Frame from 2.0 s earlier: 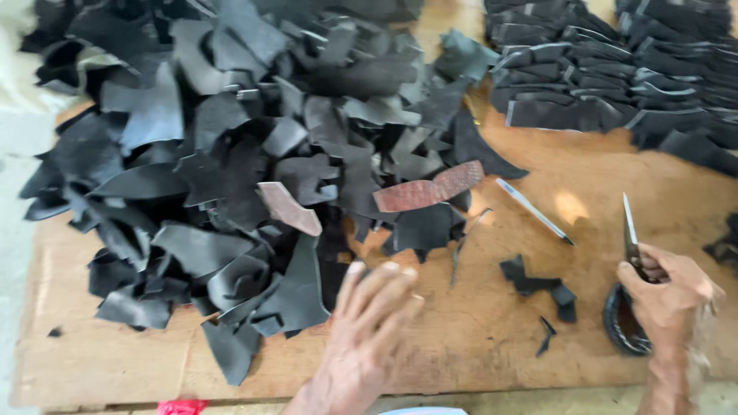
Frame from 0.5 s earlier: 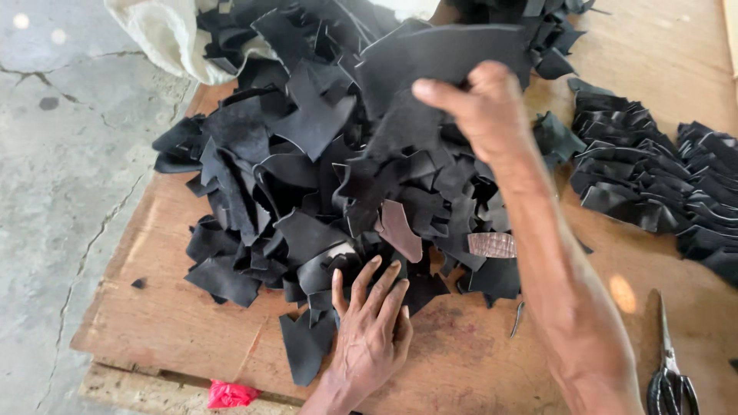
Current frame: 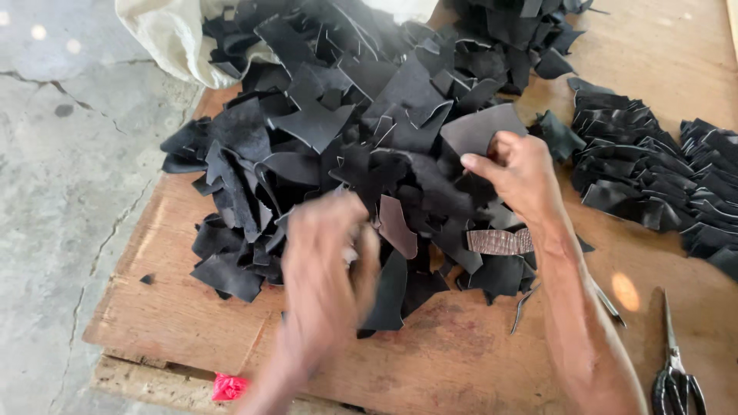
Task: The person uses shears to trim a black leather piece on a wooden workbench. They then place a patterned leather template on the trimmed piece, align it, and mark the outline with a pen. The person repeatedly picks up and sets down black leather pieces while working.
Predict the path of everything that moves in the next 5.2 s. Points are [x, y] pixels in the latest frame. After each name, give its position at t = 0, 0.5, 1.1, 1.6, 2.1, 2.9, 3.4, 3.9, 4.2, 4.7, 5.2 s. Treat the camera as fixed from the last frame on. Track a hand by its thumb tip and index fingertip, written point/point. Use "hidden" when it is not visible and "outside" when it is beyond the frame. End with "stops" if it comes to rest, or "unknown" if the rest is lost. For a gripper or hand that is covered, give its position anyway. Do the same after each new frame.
red-brown patterned leather template: [504, 241] [504, 241] [504, 241] [504, 241] [504, 241] [504, 241] [504, 241] [504, 241] [504, 241] [520, 238] [535, 360]
T-shaped black leather piece: hidden hidden [303, 187] [507, 371] [507, 371] [507, 371] [507, 371] [481, 340] [484, 341] [474, 335] [478, 333]
large black leather piece with curved cutout: [482, 138] [505, 157] [471, 212] stops
jagged black leather offcut: [653, 357] [653, 357] [653, 357] [653, 357] [653, 357] [626, 349] outside hidden hidden hidden hidden
left hand: [361, 240]/[357, 216] [332, 145]/[282, 110] [338, 196]/[328, 171] [481, 324]/[519, 280] [465, 288]/[485, 265] [465, 288]/[483, 270] [454, 320]/[463, 303] [430, 355]/[433, 326] [452, 367]/[473, 309] [432, 378]/[458, 286] [432, 378]/[460, 288]
right hand: [467, 156]/[467, 145] [502, 158]/[491, 147] [528, 304]/[532, 285] [584, 347]/[594, 330] [493, 276]/[509, 264] [548, 373]/[555, 363] [685, 379]/[703, 371] [561, 311]/[572, 292] [515, 249]/[521, 215] [516, 243]/[531, 224] [540, 391]/[543, 352]

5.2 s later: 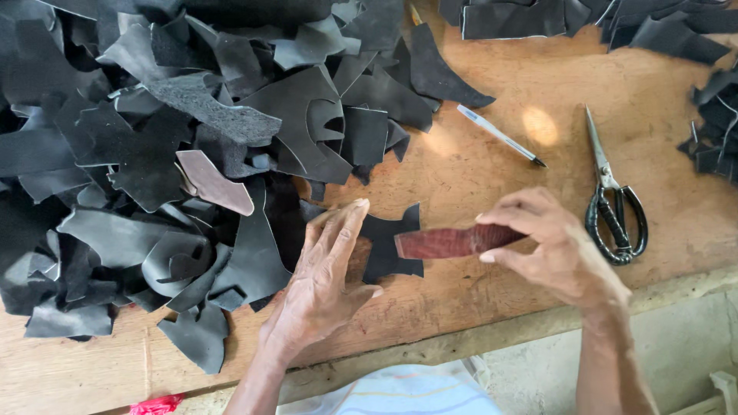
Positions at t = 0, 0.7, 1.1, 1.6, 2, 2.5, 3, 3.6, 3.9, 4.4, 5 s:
red-brown patterned leather template: [459, 241] [422, 210] [425, 208] [354, 117] [465, 214] [439, 276] [436, 275] [431, 272] stops
T-shaped black leather piece: [390, 242] [395, 245] [397, 254] [224, 164] stops
long tapered black leather piece: [255, 251] [255, 251] [265, 247] [326, 255] [385, 249] [391, 261] stops
left hand: [375, 296]/[361, 201] [392, 288]/[370, 203] [312, 277]/[264, 242] [339, 275]/[312, 257] [398, 292]/[389, 258] [415, 341]/[422, 311] [419, 359]/[421, 313] [408, 353]/[423, 313] [400, 352]/[423, 313] [389, 355]/[422, 313] [388, 357]/[424, 314]
right hand: [483, 261]/[476, 223] [429, 241]/[443, 199] [429, 228]/[423, 211] [393, 160]/[397, 123] [505, 235]/[502, 211] [462, 283]/[455, 265] [455, 307]/[451, 265] [452, 303]/[455, 254] [450, 301]/[455, 248] stops

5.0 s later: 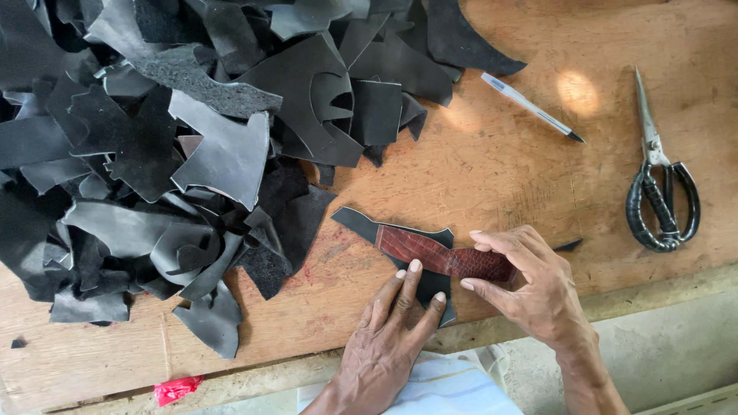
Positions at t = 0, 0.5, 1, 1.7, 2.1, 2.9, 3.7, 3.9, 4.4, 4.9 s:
left hand: [404, 340]/[441, 298] [407, 336]/[440, 299] [407, 339]/[442, 300] [417, 335]/[447, 302] [421, 337]/[448, 304] [424, 333]/[445, 303] [436, 334]/[431, 273] [432, 305]/[432, 264] [422, 291]/[436, 263] [412, 289]/[433, 261]
right hand: [466, 285]/[476, 232] [466, 285]/[476, 233] [469, 286]/[477, 236] [471, 287]/[479, 237] [473, 288]/[480, 238] [470, 289]/[475, 238] [421, 239]/[429, 226] [423, 228]/[421, 219] [461, 337]/[445, 285] [449, 340]/[460, 306]

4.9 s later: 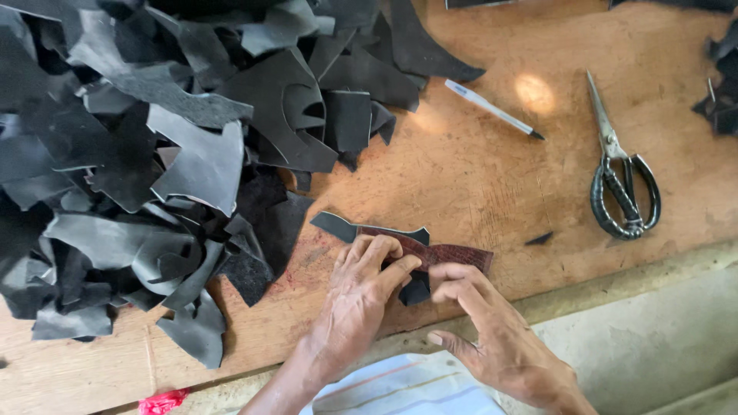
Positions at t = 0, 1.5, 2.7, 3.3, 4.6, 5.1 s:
T-shaped black leather piece: [199, 161] [248, 180] [492, 221] [459, 249] [462, 242] [534, 206]
left hand: [397, 290]/[415, 261] [424, 307]/[426, 263] [406, 269]/[409, 238] [411, 274]/[405, 242] [405, 277]/[408, 231] [416, 271]/[422, 234]
right hand: [436, 340]/[444, 304] [279, 185]/[297, 165] [524, 246]/[529, 215] [489, 281]/[512, 229] [491, 282]/[510, 228] [560, 244]/[569, 233]

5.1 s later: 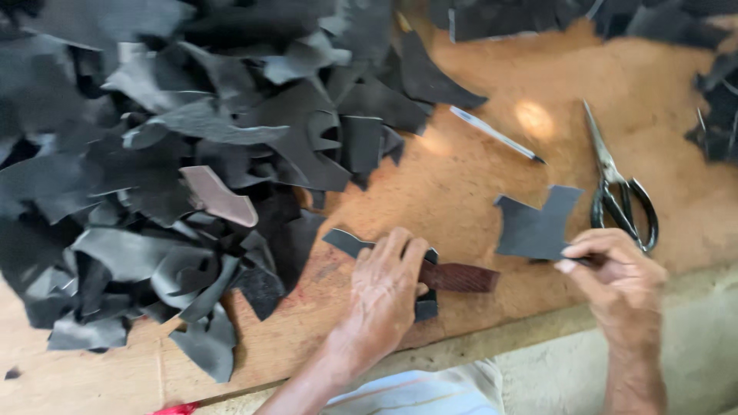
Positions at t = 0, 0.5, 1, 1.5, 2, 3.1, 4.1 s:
red-brown patterned leather template: [438, 276] [451, 270] [452, 271] [460, 269] [476, 265] [486, 262] [469, 266]
T-shaped black leather piece: [536, 226] [311, 188] stops
long tapered black leather piece: [386, 259] [397, 254] [400, 254] [405, 250] hidden [427, 238] [408, 245]
square black leather piece: [361, 144] [361, 144] [434, 136] [450, 186] hidden hidden hidden
left hand: [421, 288]/[427, 251] [432, 281]/[431, 253] [431, 277]/[436, 246] [435, 276]/[440, 246] [445, 277]/[453, 247] [458, 267]/[464, 230] [443, 272]/[446, 249]
right hand: [562, 264]/[570, 253] [389, 165]/[395, 104] [460, 121]/[449, 105] [456, 178]/[459, 162] [243, 223]/[225, 214] [211, 205]/[199, 166] [346, 139]/[341, 133]

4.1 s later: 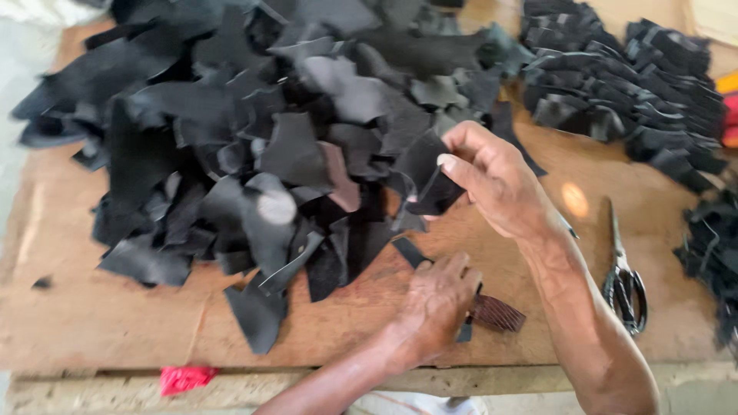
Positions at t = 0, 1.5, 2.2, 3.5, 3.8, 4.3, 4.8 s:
red-brown patterned leather template: [487, 310] [460, 308] [457, 309] [446, 307] stops
long tapered black leather piece: [434, 277] [417, 283] [414, 282] [408, 281] stops
small notched black leather piece: [429, 173] [509, 322] [492, 330] [473, 331] stops
left hand: [459, 310]/[470, 289] [443, 317]/[456, 284] [433, 321]/[453, 296] [417, 323]/[445, 312] [407, 324]/[452, 314] [420, 323]/[460, 314] [406, 318]/[446, 315]
right hand: [443, 166]/[437, 161] [498, 340]/[520, 300] [468, 344]/[515, 293] [482, 352]/[497, 335] [467, 363]/[499, 325] [474, 362]/[501, 321] [470, 362]/[491, 318]

